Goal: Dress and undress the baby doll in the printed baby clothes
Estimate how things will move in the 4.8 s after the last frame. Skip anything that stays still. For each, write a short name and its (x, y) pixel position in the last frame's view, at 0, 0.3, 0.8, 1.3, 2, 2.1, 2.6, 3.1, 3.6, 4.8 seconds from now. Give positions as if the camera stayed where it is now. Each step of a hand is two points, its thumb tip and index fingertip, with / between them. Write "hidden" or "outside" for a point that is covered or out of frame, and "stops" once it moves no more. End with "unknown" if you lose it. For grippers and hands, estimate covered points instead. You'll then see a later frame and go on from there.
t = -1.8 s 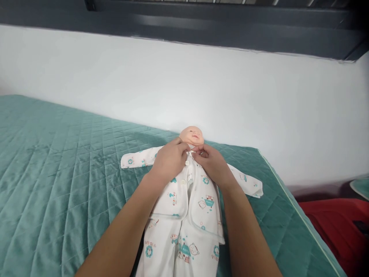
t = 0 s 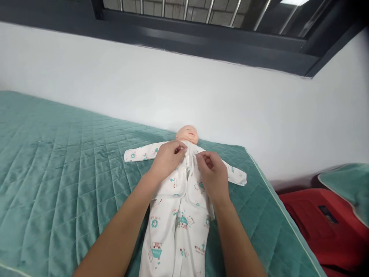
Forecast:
left hand: (185, 149)/(188, 150) (187, 157)/(187, 159) (190, 157)/(190, 158) (190, 155)/(185, 151) (183, 159)/(182, 162) (183, 166)/(183, 169) (186, 172)/(183, 174) (186, 173)/(185, 174) (184, 171)/(183, 172) (184, 178)/(186, 176)
right hand: (199, 156)/(198, 157) (189, 161)/(192, 162) (193, 159)/(191, 159) (184, 163)/(188, 157) (186, 170)/(192, 168) (186, 177)/(196, 178) (188, 168)/(198, 183) (189, 170)/(193, 186) (189, 179)/(194, 187) (192, 165)/(193, 174)

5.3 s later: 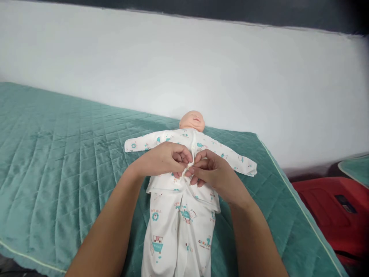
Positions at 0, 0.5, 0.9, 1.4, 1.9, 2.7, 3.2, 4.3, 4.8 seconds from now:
left hand: (183, 168)/(191, 166) (185, 177)/(188, 169) (167, 130)/(168, 132) (182, 181)/(187, 158) (152, 195)/(155, 184) (133, 152)/(132, 139) (128, 149)/(130, 137) (120, 147)/(128, 136) (123, 150)/(126, 136)
right hand: (190, 169)/(196, 162) (194, 165)/(198, 164) (216, 148)/(214, 144) (193, 170)/(194, 145) (217, 220)/(215, 199) (218, 155)/(216, 153) (193, 131)/(189, 131) (247, 167)/(247, 160) (246, 178)/(248, 164)

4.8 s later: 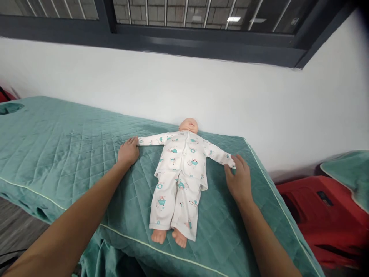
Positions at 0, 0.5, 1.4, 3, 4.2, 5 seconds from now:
white baby jacket with teal print: (183, 155) (183, 155) (183, 155) (185, 153) (187, 148) (187, 148)
left hand: (136, 146)/(138, 136) (150, 230)/(152, 220) (161, 240)/(172, 226) (174, 139)/(176, 144) (150, 135)/(144, 133) (146, 143)/(141, 137)
right hand: (227, 165)/(229, 156) (174, 231)/(167, 225) (200, 245)/(199, 229) (203, 151)/(203, 148) (230, 156)/(232, 152) (210, 171)/(214, 163)

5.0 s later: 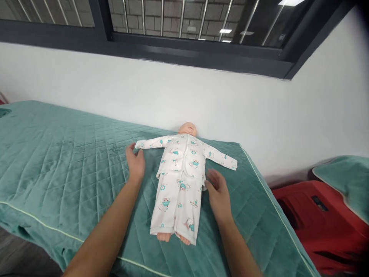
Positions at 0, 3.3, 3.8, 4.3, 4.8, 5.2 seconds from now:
cream baby garment with pale green print: hidden hidden (255, 218) (247, 189) stops
left hand: (141, 151)/(136, 144) outside (150, 186)/(155, 184) (186, 136)/(191, 135) (186, 137)/(191, 135) (185, 139)/(192, 136)

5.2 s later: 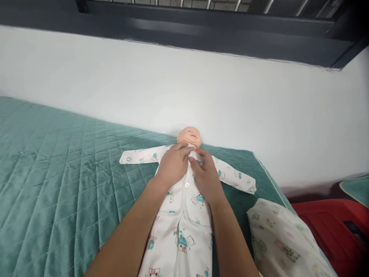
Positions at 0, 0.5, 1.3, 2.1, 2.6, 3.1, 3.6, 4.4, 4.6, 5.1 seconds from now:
left hand: (186, 153)/(196, 148) (187, 156)/(198, 154) (184, 153)/(194, 150) (191, 156)/(193, 162) (190, 164)/(192, 166) (192, 163)/(189, 166) (179, 156)/(179, 156) (188, 186)/(192, 181) (188, 186)/(191, 182) (186, 188)/(190, 184)
right hand: (192, 157)/(194, 150) (193, 158)/(190, 145) (195, 158)/(191, 152) (194, 162)/(196, 157) (191, 165)/(195, 150) (192, 165)/(191, 159) (210, 162)/(208, 159) (193, 184)/(198, 166) stops

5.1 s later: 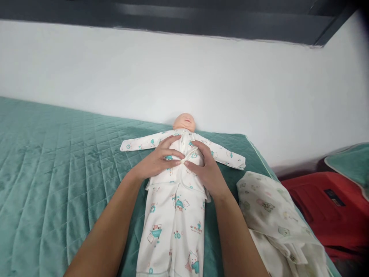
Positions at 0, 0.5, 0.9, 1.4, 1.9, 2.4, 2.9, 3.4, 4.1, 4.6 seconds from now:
white baby jacket with teal print: (182, 158) (182, 157) (182, 157) (182, 157) (181, 148) (179, 147) (180, 150) (154, 153) (152, 158) (156, 159)
baby doll: (179, 181) (179, 181) (179, 181) (179, 181) (179, 181) (179, 181) (179, 181) (179, 181) (184, 175) (191, 177)
left hand: (182, 162)/(185, 159) (182, 160)/(186, 158) (183, 161)/(186, 158) (183, 160)/(184, 158) (151, 136)/(149, 137) (142, 139)/(142, 132) (154, 135)/(157, 131) (145, 135)/(148, 133) (145, 135)/(147, 130) (138, 142)/(144, 137)
right hand: (187, 160)/(192, 142) (186, 160)/(192, 142) (186, 159)/(190, 143) (189, 158)/(192, 157) (223, 149)/(220, 149) (218, 155)/(220, 145) (204, 143)/(200, 138) (198, 131)/(194, 128) (154, 141)/(151, 135) (164, 132)/(161, 129)

